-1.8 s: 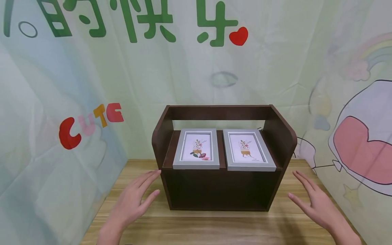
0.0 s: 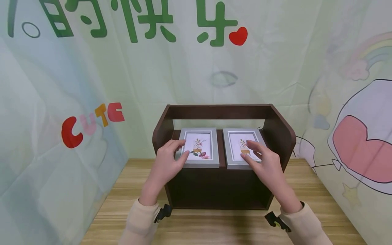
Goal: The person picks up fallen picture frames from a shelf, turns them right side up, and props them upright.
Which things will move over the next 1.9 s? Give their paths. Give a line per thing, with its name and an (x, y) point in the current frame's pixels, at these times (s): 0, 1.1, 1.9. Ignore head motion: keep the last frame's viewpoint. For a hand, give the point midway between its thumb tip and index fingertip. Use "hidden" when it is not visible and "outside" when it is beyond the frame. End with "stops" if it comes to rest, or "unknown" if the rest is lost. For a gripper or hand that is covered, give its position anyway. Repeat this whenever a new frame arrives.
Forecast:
left hand: (181, 147) (179, 138) (176, 139)
right hand: (235, 149) (208, 140) (207, 145)

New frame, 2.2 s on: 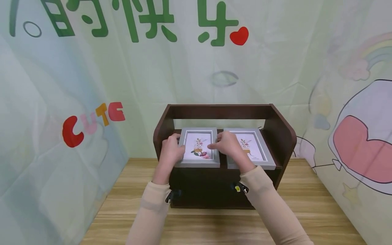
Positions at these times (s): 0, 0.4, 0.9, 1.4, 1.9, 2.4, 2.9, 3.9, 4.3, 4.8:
gray picture frame with flowers and dark leaves print: (198, 146) (198, 145) (198, 141) (200, 137) (200, 134) (200, 130) stops
left hand: (175, 140) (174, 139) (173, 137) (173, 134) (174, 132) (174, 129) (174, 129) (174, 129) (175, 129) (176, 132)
right hand: (207, 145) (206, 140) (209, 137) (211, 134) (211, 133) (212, 131) stops

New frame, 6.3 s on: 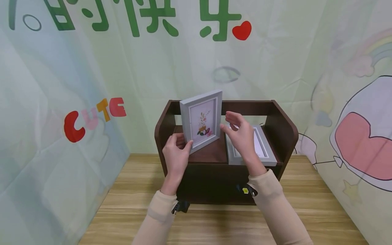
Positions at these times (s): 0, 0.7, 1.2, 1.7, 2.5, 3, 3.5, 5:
left hand: (182, 138) (186, 140) (189, 141) (192, 141) (196, 143) (199, 144) (203, 145) (192, 144)
right hand: (215, 119) (209, 111) (204, 105) (198, 102) (193, 106) stops

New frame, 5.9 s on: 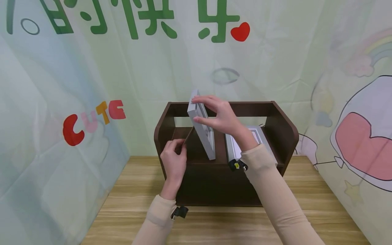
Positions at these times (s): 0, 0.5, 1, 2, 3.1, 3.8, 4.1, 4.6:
left hand: (179, 142) (176, 142) (176, 142) (182, 136) (196, 138) (185, 137) (180, 135) (175, 133)
right hand: (187, 111) (184, 112) (181, 112) (191, 107) (197, 115) (202, 116) (205, 117) (209, 119)

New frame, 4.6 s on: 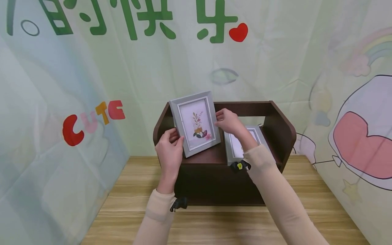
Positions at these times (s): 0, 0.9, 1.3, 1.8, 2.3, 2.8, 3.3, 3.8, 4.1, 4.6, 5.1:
left hand: (174, 132) (171, 128) (169, 127) (167, 128) (169, 126) (196, 128) (215, 138) (222, 145) stops
right hand: (208, 119) (210, 124) (209, 125) (205, 126) (205, 125) (227, 125) (247, 130) (252, 138) (251, 139) (251, 139) (253, 136)

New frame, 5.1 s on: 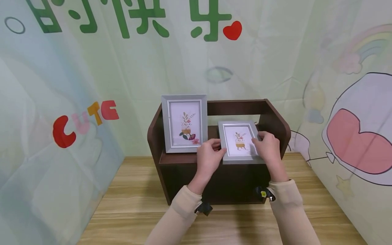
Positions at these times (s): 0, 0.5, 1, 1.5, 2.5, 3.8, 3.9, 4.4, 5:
gray picture frame with orange planter print: (241, 141) (239, 138) (239, 134) (239, 130) (239, 127) (240, 124) stops
left hand: (216, 144) (215, 141) (213, 139) (212, 136) (211, 132) (211, 129) (211, 129) (213, 132) (215, 135)
right hand: (248, 135) (251, 132) (251, 129) (251, 128) (252, 125) stops

